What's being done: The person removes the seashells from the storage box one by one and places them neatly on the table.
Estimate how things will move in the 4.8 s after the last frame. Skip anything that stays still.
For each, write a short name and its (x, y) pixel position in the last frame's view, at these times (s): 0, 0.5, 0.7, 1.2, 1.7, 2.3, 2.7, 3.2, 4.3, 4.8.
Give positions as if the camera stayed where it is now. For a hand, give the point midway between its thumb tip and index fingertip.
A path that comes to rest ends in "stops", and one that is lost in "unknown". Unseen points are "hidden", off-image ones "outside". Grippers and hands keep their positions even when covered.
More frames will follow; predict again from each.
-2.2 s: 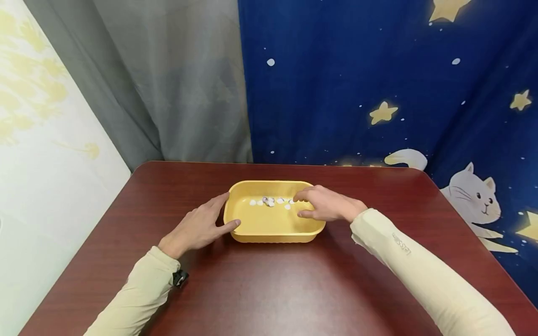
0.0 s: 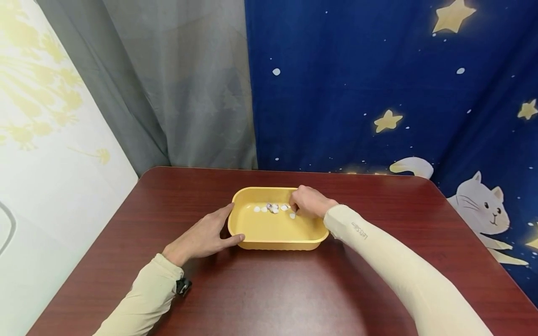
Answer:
small white seashell: (295, 208) (296, 207) (295, 207) (287, 215) (273, 232) (259, 248) (251, 264) stops
right hand: (296, 210) (292, 208) (291, 209) (282, 217) (269, 235) (255, 252) (247, 266) (245, 264) (247, 268) (266, 234)

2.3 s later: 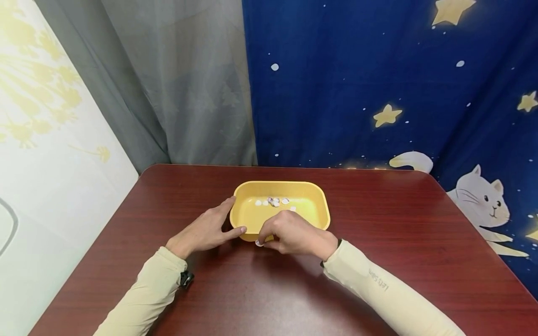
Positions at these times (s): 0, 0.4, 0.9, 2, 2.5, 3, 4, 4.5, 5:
small white seashell: (259, 244) (251, 259) stops
right hand: (256, 248) (248, 262) (245, 259) (247, 264) (266, 230) (265, 196) (270, 204) (272, 206) (272, 208)

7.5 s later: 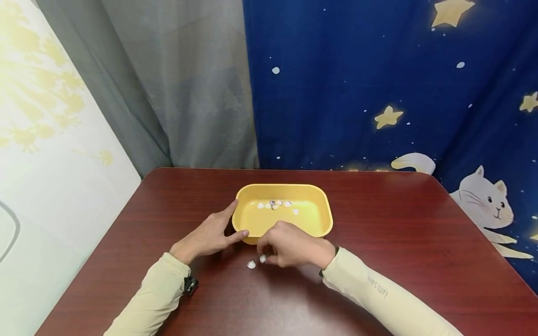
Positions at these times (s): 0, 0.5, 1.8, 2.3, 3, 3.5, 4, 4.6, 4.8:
right hand: (259, 260) (257, 268) (253, 267) (255, 267) (269, 225) (274, 200) (271, 199) (269, 206) (270, 206)

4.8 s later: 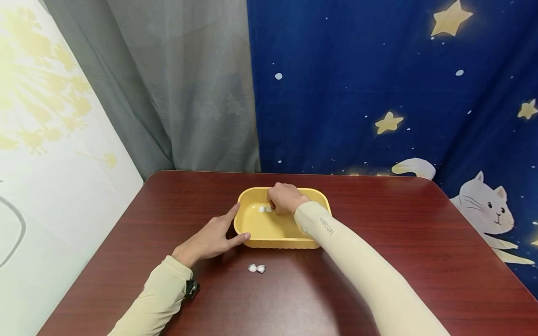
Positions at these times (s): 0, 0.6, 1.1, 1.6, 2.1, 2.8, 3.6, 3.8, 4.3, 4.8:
cream seashell: (275, 211) (274, 211) (274, 210) (273, 212) (274, 225) (271, 245) (271, 266) stops
right hand: (272, 209) (273, 212) (270, 211) (267, 214) (267, 230) (264, 248) (265, 270) stops

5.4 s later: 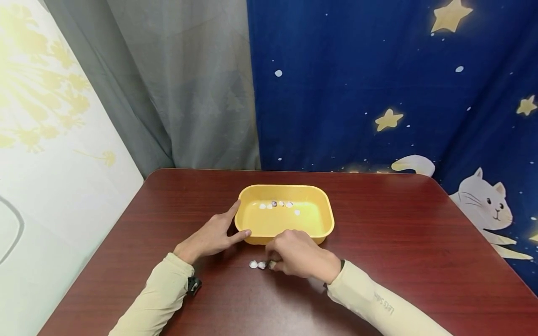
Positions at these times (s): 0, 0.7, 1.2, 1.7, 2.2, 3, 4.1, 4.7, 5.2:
purple-gray seashell: (274, 203) (274, 203) hidden hidden hidden (273, 207) (272, 205) (274, 207) (279, 234)
right hand: (268, 265) (269, 238) (265, 209) (266, 205) (269, 206) (271, 208) (269, 207) (269, 209) (273, 237)

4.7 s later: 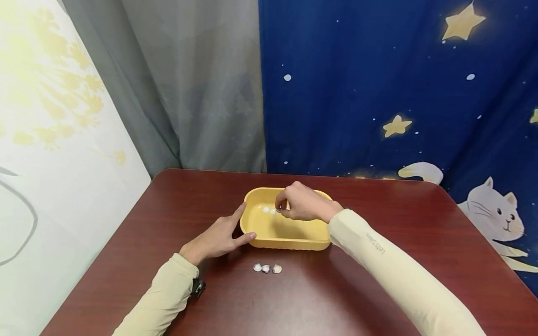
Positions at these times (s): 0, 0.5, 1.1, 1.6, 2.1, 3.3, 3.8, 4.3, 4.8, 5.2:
purple-gray seashell: (279, 211) (284, 238) (286, 264) (286, 267) stops
right hand: (274, 213) (278, 241) (283, 267) (286, 271) (284, 270) (290, 225) (283, 201) (285, 208) stops

